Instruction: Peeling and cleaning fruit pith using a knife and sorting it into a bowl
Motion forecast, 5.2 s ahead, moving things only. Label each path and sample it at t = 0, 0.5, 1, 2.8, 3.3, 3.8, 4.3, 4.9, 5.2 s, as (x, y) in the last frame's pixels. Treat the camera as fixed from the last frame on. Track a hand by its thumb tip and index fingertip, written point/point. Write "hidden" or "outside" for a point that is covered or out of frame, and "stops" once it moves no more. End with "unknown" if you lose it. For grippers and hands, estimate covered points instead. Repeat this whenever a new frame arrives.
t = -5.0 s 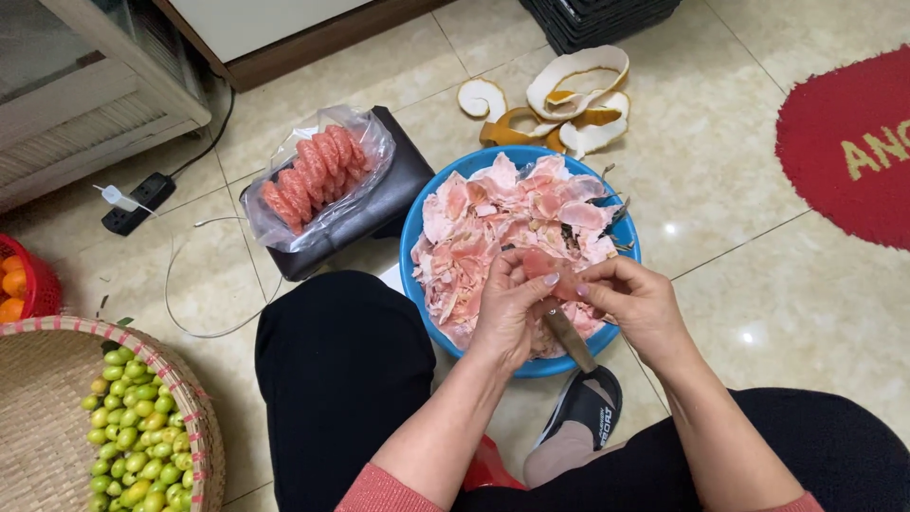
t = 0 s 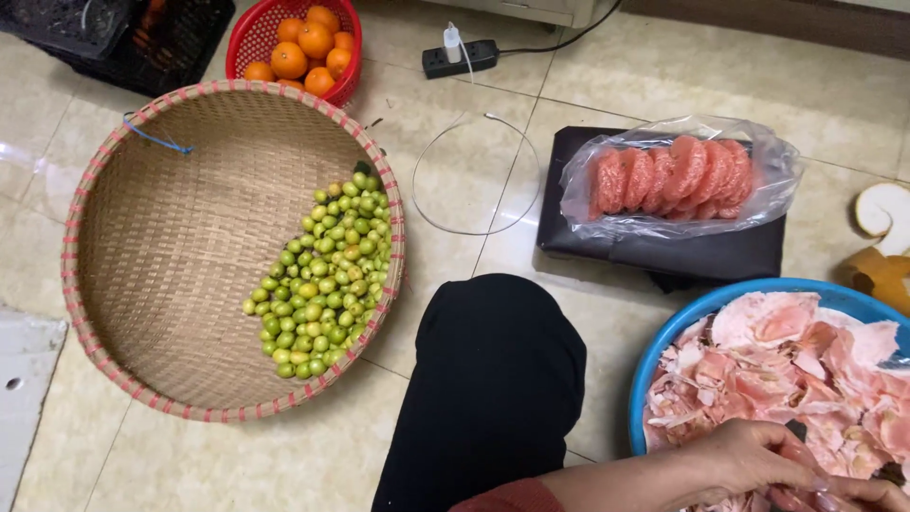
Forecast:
knife with wooden handle: hidden outside outside outside (769, 511) outside outside outside outside
piece of pink pomelo flesh: (796, 496) (768, 505) outside (742, 446) (732, 433) (742, 439) (743, 433) (752, 453) (750, 440)
left hand: (814, 484)/(803, 474) (793, 498)/(784, 488) outside (749, 444)/(739, 427) (734, 451)/(740, 437) (746, 429)/(748, 419) (743, 428)/(742, 415) (760, 459)/(759, 445) (758, 445)/(761, 435)
right hand: (864, 491)/(866, 485) outside/(801, 500) outside outside outside outside outside outside outside

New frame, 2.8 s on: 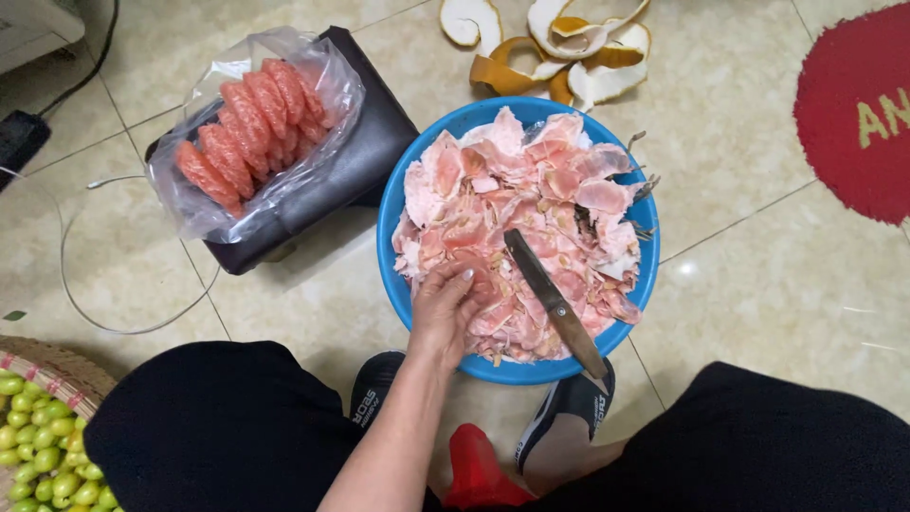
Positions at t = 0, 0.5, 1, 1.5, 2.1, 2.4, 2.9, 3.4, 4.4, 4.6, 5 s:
knife with wooden handle: (555, 303) (540, 296) (609, 257) (636, 278) (583, 249) (576, 256) (561, 272) (562, 271) (527, 305) (528, 299) (521, 296)
large white piece of pith: (432, 182) (432, 182) (432, 182) (432, 182) (432, 182) (432, 182) (432, 182) (432, 182) (432, 202) (436, 206) (440, 203)
left hand: (472, 274)/(464, 267) (475, 286)/(473, 272) (462, 266)/(461, 258) (463, 266)/(459, 258) (486, 277)/(481, 268) (472, 272)/(470, 262) (514, 377)/(506, 359) (645, 470)/(656, 444) (540, 310)/(536, 313) (526, 310)/(537, 312) (518, 303)/(527, 295)
right hand: (838, 472)/(784, 418) (565, 350)/(564, 300) (618, 313)/(618, 278) (631, 313)/(660, 254) (594, 307)/(622, 254) (584, 319)/(606, 265) (561, 334)/(578, 280) (557, 330)/(578, 281) (426, 179)/(421, 173) (429, 184)/(430, 182) (434, 183)/(434, 181)

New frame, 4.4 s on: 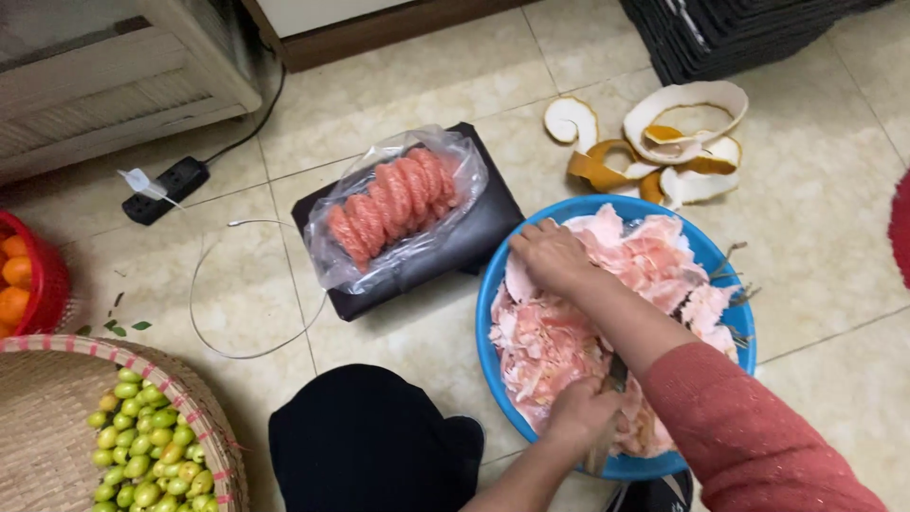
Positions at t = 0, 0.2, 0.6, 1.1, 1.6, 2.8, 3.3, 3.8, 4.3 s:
knife with wooden handle: (611, 391) (612, 386) (606, 381) (597, 373) (594, 366) (584, 357) (586, 376) (598, 382) (596, 347)
large white piece of pith: (523, 274) (525, 278) (529, 276) (526, 277) (532, 272) (634, 359) (606, 356) (658, 313) (685, 315)
left hand: (629, 401)/(622, 402) (614, 398)/(622, 401) (608, 389)/(614, 382) (598, 381)/(606, 381) (592, 375)/(600, 375) (592, 375)/(590, 372) (596, 393)/(594, 384) (602, 402)/(599, 398) (600, 386)/(598, 361)
right hand: (525, 255)/(520, 248) (526, 259)/(525, 256) (530, 258)/(529, 256) (530, 264)/(522, 252) (536, 258)/(547, 251) (624, 346)/(645, 322) (596, 355)/(607, 342) (644, 304)/(652, 292) (678, 334)/(704, 303)

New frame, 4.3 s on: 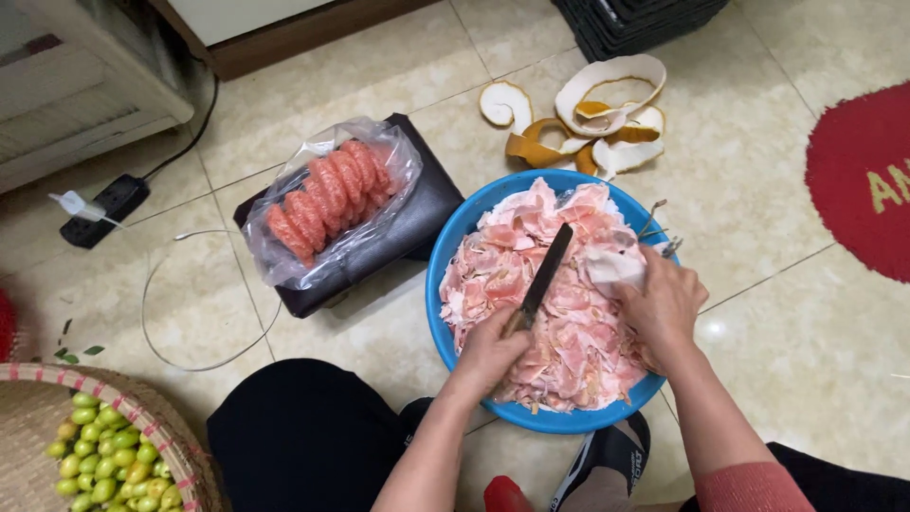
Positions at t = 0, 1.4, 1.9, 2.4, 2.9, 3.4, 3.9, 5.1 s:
knife with wooden handle: (529, 306) (524, 301) (528, 321) (516, 304) (497, 304) (521, 300) (651, 280) (629, 312)
large white piece of pith: (613, 267) (634, 218) (551, 249) (604, 247) (595, 251) (603, 252) stops
left hand: (534, 341)/(533, 319) (530, 334)/(525, 326) (537, 344)/(539, 338) (523, 314)/(540, 316) (503, 310)/(529, 303) (533, 321)/(548, 302) (505, 325)/(491, 282) (522, 288)/(507, 257)
right hand: (611, 287)/(630, 255) (617, 235)/(642, 224) (538, 263)/(572, 245) (600, 276)/(631, 244) (588, 303)/(605, 278) (536, 370)/(542, 348) (672, 333)/(671, 330) (689, 282)/(685, 249)

